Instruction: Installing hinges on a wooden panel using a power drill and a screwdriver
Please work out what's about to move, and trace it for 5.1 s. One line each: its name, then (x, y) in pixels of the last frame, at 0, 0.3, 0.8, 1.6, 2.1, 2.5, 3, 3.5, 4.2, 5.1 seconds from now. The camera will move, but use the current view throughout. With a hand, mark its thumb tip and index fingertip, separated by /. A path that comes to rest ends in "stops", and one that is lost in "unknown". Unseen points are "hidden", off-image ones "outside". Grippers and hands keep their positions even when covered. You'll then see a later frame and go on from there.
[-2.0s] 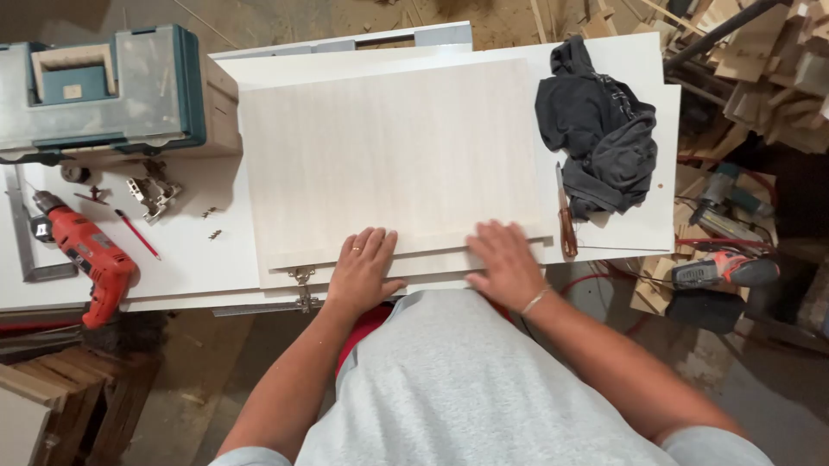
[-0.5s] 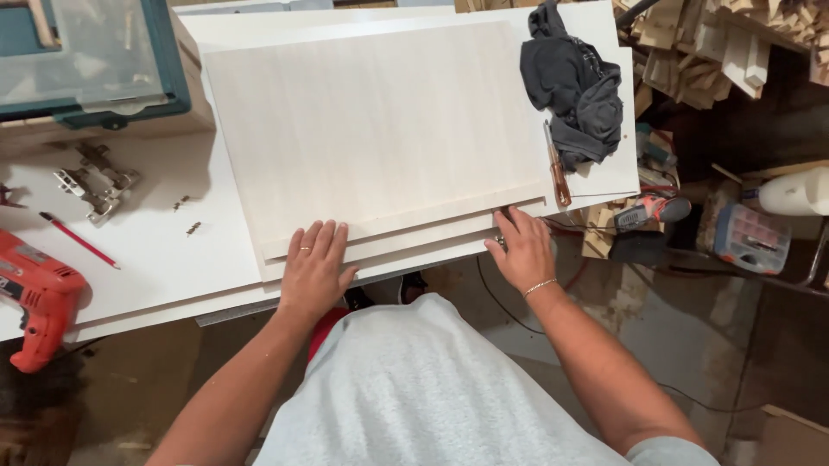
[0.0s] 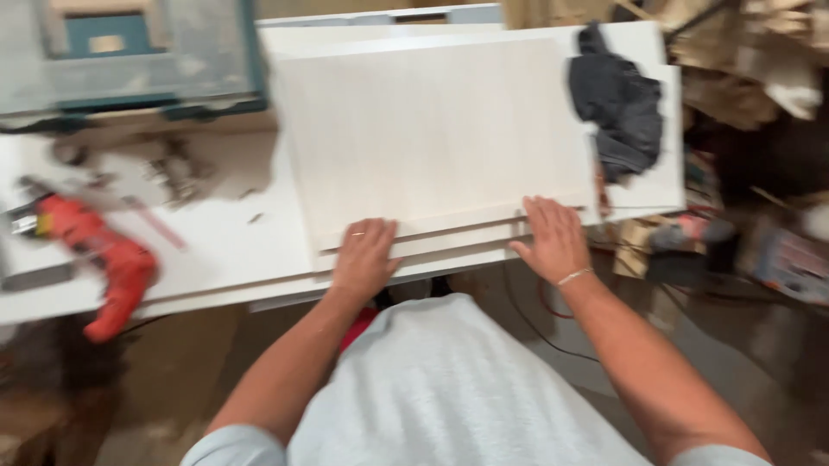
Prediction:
red power drill: (104, 252) (104, 252) (104, 252) (99, 232) (176, 311) (405, 318) (618, 294) (696, 280) (665, 231) (664, 223)
left hand: (399, 259)/(395, 224) (399, 262)/(396, 222) (400, 263)/(393, 223) (111, 223)/(79, 247) (180, 295)/(146, 304) (409, 308)/(398, 307) (623, 291)/(606, 287) (528, 241)/(530, 199) (533, 229)/(530, 202) (531, 227)/(530, 200)
right hand: (513, 247)/(524, 203) (504, 242)/(504, 203) (502, 241)/(504, 201) (484, 300)/(485, 282) (477, 312)/(476, 303) (515, 390)/(499, 336) (627, 347)/(627, 326) (724, 325)/(724, 303) (705, 264)/(707, 222) (701, 253)/(702, 210)

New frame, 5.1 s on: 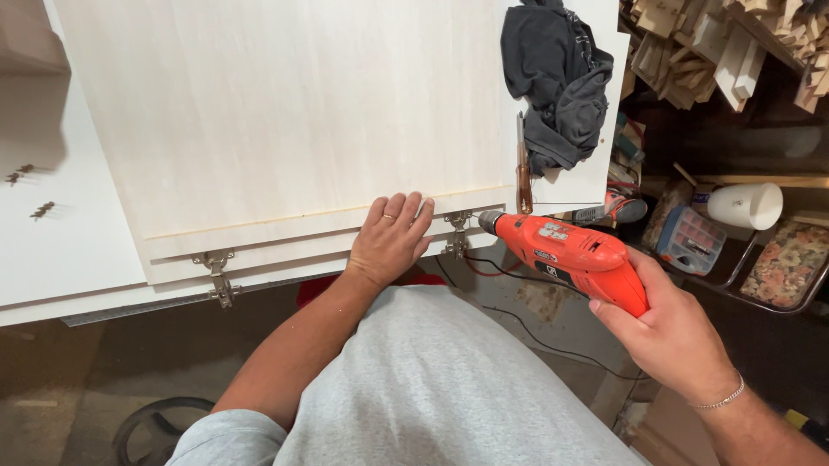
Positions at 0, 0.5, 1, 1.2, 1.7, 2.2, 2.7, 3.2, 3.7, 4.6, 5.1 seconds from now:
red power drill: (570, 255) (571, 254) (570, 255) (570, 256) (569, 253) (568, 250) (565, 251) (564, 253) (550, 260) (542, 257) (534, 256)
right hand: (599, 307)/(611, 248) (601, 308)/(611, 249) (601, 309)/(612, 252) (599, 311)/(613, 253) (599, 308)/(609, 252) (599, 300)/(605, 244) (596, 299)/(604, 245) (596, 308)/(604, 246) (581, 316)/(592, 252) (575, 310)/(587, 246) (569, 311)/(577, 246)

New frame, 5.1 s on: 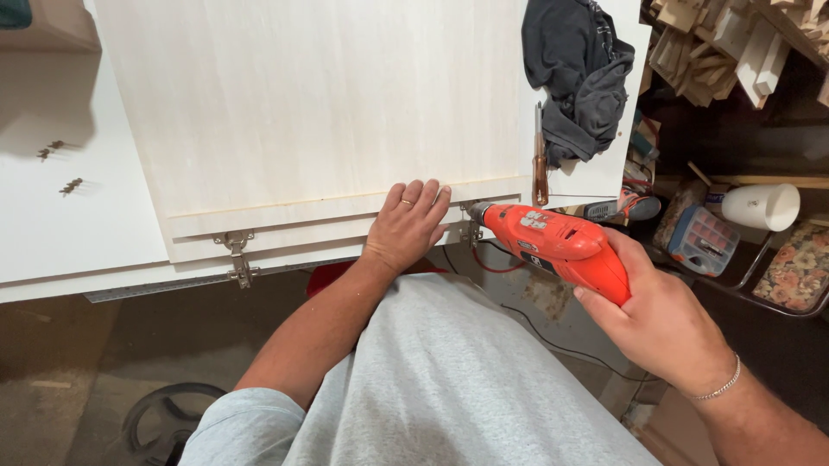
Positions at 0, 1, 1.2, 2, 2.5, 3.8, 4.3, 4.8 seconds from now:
red power drill: (552, 242) (570, 258) (594, 304) (521, 351) (340, 348) (241, 301) stops
left hand: (443, 224)/(446, 189) (443, 223)/(445, 188) (443, 224)/(444, 188) (240, 241)/(208, 219) (215, 211)/(227, 205) (229, 211)/(233, 210) stops
right hand: (587, 296)/(596, 232) (599, 317)/(617, 249) (624, 370)/(642, 307) (551, 408)/(566, 343) (369, 420)/(394, 336) (251, 376)/(295, 293) stops

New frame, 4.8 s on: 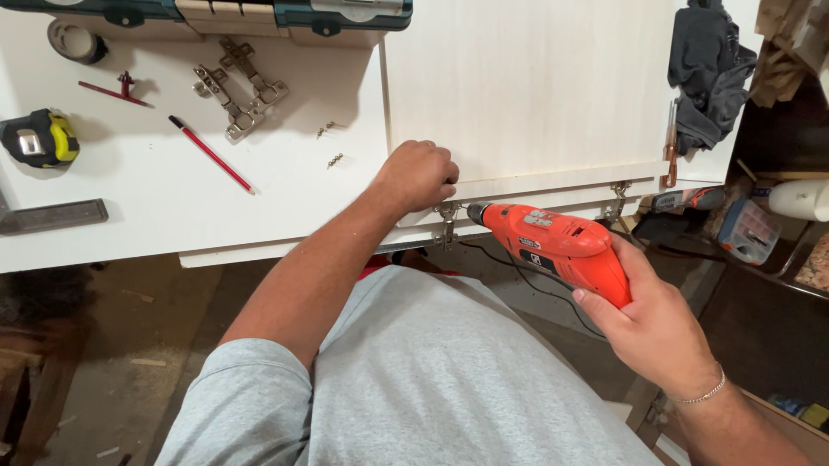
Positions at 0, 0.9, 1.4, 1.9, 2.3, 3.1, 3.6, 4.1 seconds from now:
red power drill: (551, 242) (550, 243) (549, 242) (544, 241) (545, 243) (527, 244) stops
right hand: (585, 296)/(600, 236) (583, 295)/(599, 234) (581, 293)/(601, 235) (575, 291)/(589, 233) (576, 292)/(590, 234) (565, 298)/(576, 234) (561, 297)/(573, 235) (559, 298)/(568, 237)

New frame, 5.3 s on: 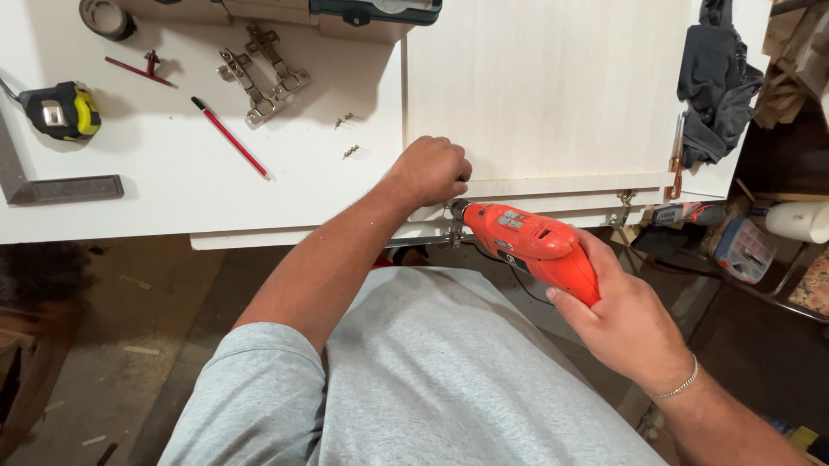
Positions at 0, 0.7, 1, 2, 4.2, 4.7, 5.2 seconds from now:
red power drill: (528, 242) (584, 270) (535, 267) (179, 146) hidden hidden (176, 152)
left hand: (461, 186)/(458, 184) (447, 177)/(434, 204) (497, 286)/(520, 272) (201, 137)/(142, 148) unknown
right hand: (557, 294)/(569, 231) (619, 332)/(636, 279) (555, 321)/(576, 272) (543, 285)/(540, 263) (565, 197)/(568, 173) (567, 195)/(569, 171) (543, 203)/(555, 184)

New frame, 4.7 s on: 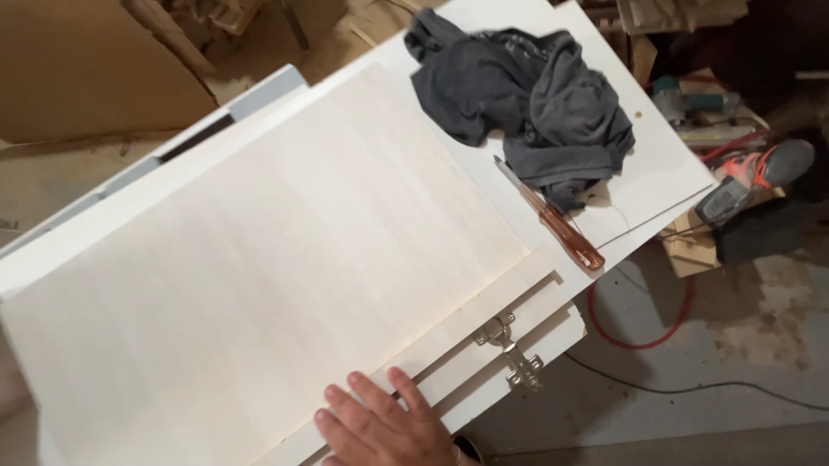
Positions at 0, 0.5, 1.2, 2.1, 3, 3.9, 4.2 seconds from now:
long narrow wooden strip: (376, 392) (354, 430) (387, 338) (367, 390) (358, 407) stops
right hand: outside/(320, 413) outside/(314, 444) (374, 390)/(365, 364) (380, 406)/(361, 376) outside outside outside

